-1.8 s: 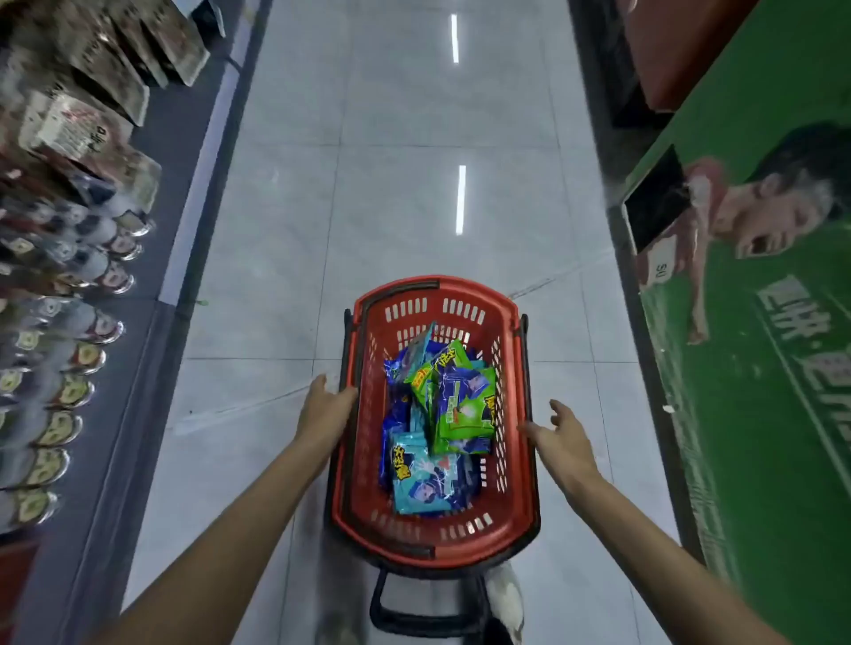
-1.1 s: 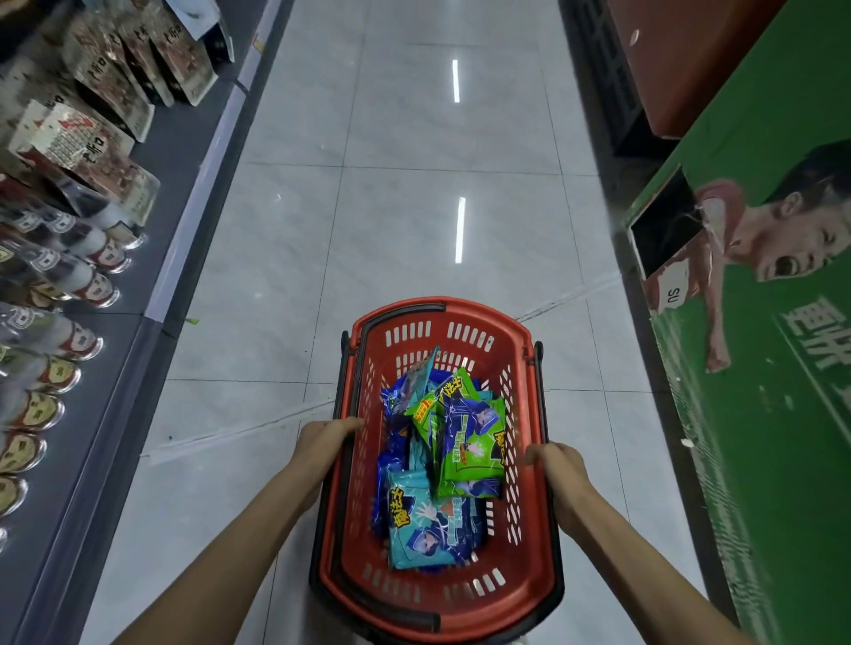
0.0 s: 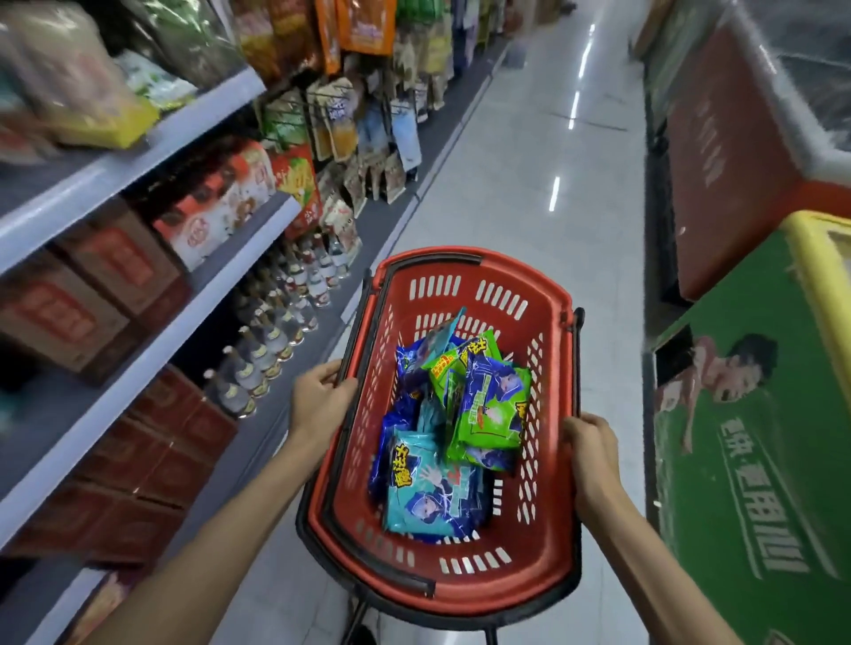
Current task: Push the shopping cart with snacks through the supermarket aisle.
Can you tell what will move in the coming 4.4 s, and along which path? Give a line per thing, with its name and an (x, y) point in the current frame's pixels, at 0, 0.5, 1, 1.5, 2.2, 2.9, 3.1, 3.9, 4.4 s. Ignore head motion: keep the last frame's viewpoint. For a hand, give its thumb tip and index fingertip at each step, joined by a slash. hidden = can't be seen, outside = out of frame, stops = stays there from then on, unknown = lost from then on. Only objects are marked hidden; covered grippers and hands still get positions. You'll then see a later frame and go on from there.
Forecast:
red plastic shopping basket: (445, 435) outside outside hidden hidden hidden hidden hidden hidden
green snack packet: (492, 403) (273, 621) outside hidden hidden hidden hidden hidden hidden
green snack packet: (479, 456) outside outside hidden hidden hidden hidden hidden hidden
green snack packet: (461, 360) (176, 590) outside hidden hidden hidden hidden hidden hidden
left hand: (354, 384)/(357, 367) outside unknown
right hand: (561, 432)/(560, 428) (381, 620)/(398, 579) outside unknown

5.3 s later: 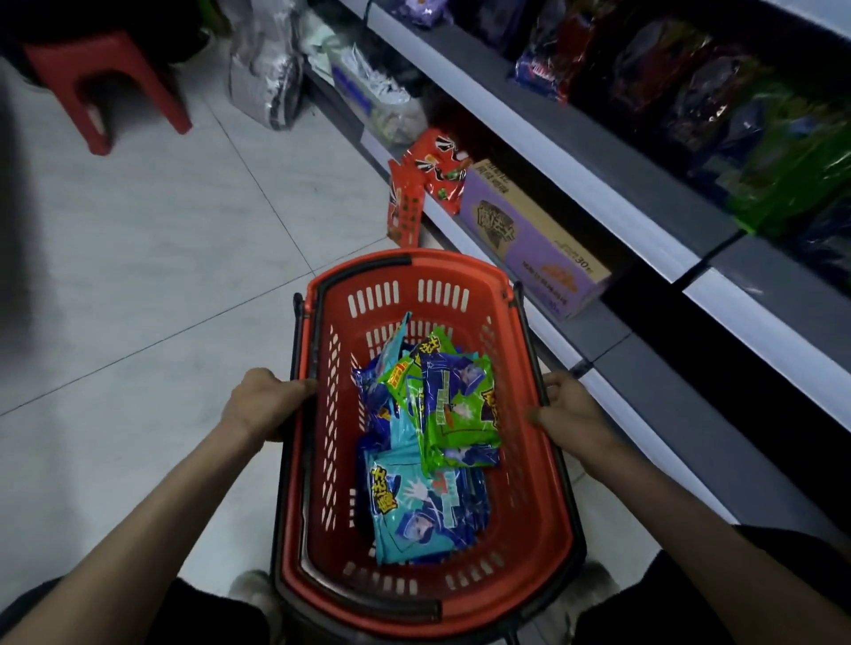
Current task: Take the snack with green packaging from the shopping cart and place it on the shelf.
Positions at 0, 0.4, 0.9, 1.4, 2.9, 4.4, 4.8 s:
red plastic shopping basket: (422, 446) (419, 450) (444, 299) stops
green snack packet: (460, 402) (461, 403) (467, 406) (459, 394) (677, 362) (740, 252) (743, 194)
green snack packet: (459, 456) (485, 459) stops
green snack packet: (412, 366) (422, 348) stops
left hand: (316, 383)/(298, 404) (317, 367)/(290, 379) (471, 376)/(431, 346) (438, 384)/(426, 355) (613, 423)/(595, 373) (607, 367)/(594, 317) (685, 313)/(708, 237)
right hand: (533, 419)/(533, 396) (519, 405)/(541, 385) (577, 405)/(594, 383) (540, 399)/(552, 375) (704, 418)/(686, 370) (724, 286)/(760, 287) (740, 221)/(779, 218)

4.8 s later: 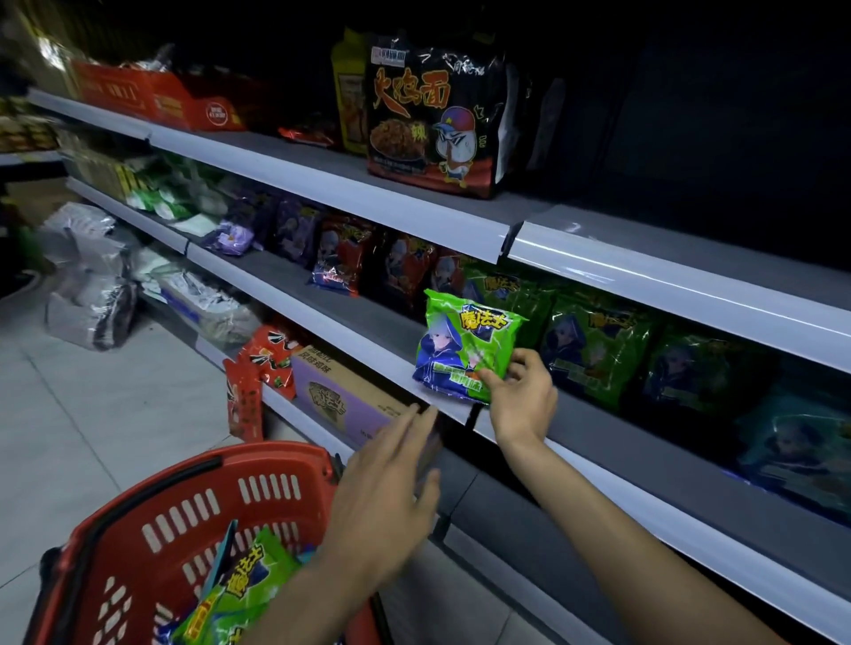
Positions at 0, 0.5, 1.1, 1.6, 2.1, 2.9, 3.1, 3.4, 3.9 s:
green snack packet: (467, 347) (477, 334) (486, 330) stops
left hand: (440, 460)/(432, 392) (483, 394)/(480, 343) (489, 391)/(486, 348) (478, 406)/(486, 356) (479, 395)/(483, 356) (306, 535)/(281, 476) (259, 583)/(235, 531) (253, 644)/(201, 639) outside
right hand: (477, 366)/(500, 358) (494, 354)/(513, 342) (499, 361)/(501, 349) (485, 372)/(487, 360) (488, 369)/(487, 350) (379, 455)/(372, 431) (322, 522)/(311, 491) (320, 607)/(302, 564) outside/(284, 633)

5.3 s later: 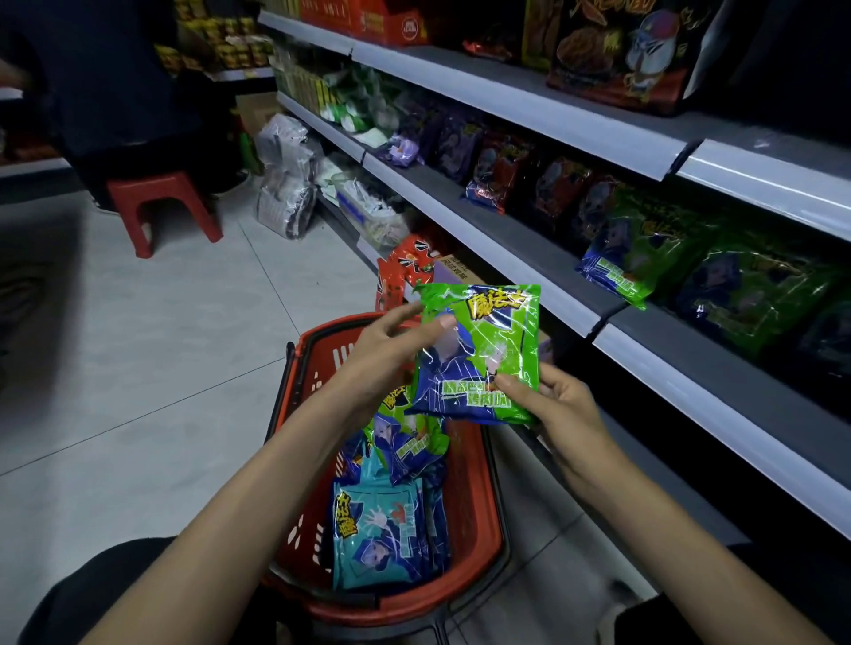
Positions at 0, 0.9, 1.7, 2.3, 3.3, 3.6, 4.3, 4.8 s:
green snack packet: (479, 352) (509, 326) (523, 323) (504, 314) (537, 326) (547, 331) (683, 328) (725, 297)
left hand: (460, 318)/(442, 304) (474, 325)/(475, 322) (462, 329)/(475, 321) (461, 328)/(462, 319) (495, 352)/(475, 339) (496, 348)/(498, 348) (626, 340)/(622, 325) (676, 313)/(677, 284)
right hand: (499, 383)/(494, 366) (531, 353)/(519, 349) (513, 372)/(486, 358) (525, 351)/(529, 329) (561, 362)/(575, 348) (574, 365)/(588, 358) (686, 359)/(713, 364) (728, 323)/(746, 341)

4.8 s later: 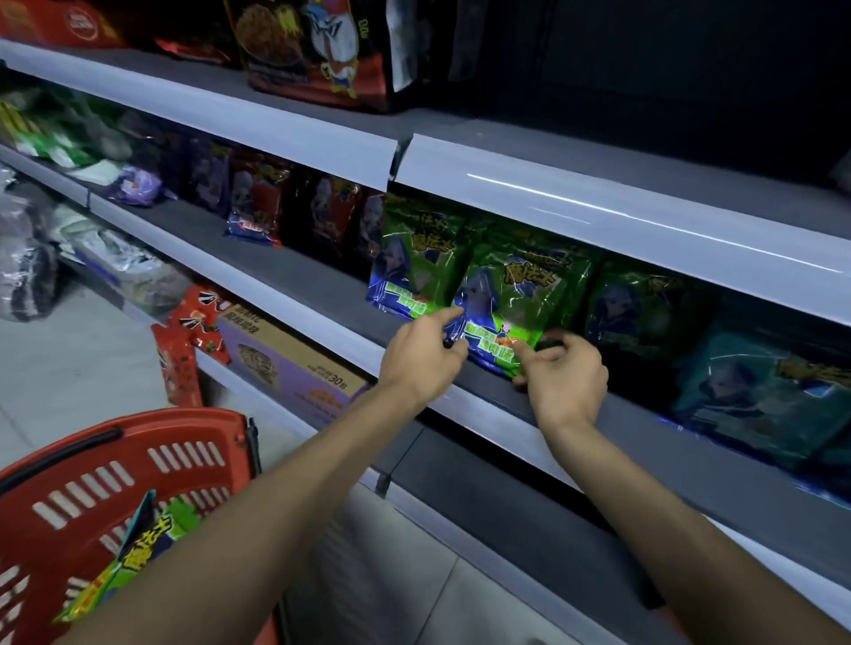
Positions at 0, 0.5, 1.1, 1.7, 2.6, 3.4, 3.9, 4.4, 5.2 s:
green snack packet: (140, 556) (140, 556) (140, 556) (140, 556) (140, 556) (140, 556) (162, 593) (153, 597) (337, 563)
left hand: (462, 337)/(458, 301) (475, 351)/(471, 314) (481, 345)/(470, 307) (485, 345)/(471, 311) (467, 387)/(473, 366) (75, 614)/(90, 552) outside (110, 623)/(108, 618) outside/(248, 603)
right hand: (515, 334)/(534, 353) (530, 344)/(538, 335) (526, 355)/(525, 351) (524, 356)/(528, 353) (484, 387)/(477, 372) (198, 590)/(208, 510) outside/(164, 552) outside/(196, 562) outside/(470, 516)

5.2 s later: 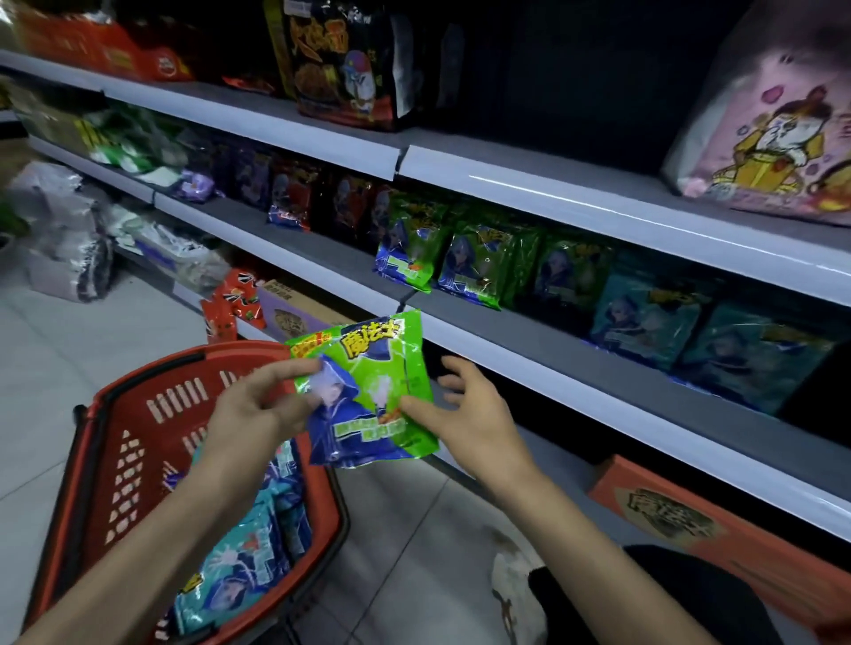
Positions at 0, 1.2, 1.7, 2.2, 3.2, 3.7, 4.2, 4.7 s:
red plastic shopping basket: (193, 492) (189, 512) (206, 542) (228, 581) (274, 544) stops
green snack packet: (364, 390) (416, 361) (429, 369) (435, 389) (466, 355) (469, 365) (424, 352) (403, 341)
left hand: (323, 400)/(328, 368) (332, 579)/(304, 558) unknown
right hand: (392, 401)/(439, 357) (437, 386)/(424, 380) (452, 397)/(436, 387) (461, 413)/(441, 398) (456, 416)/(473, 362) (487, 382)/(477, 357) (445, 404)/(421, 370) (432, 401)/(420, 362)

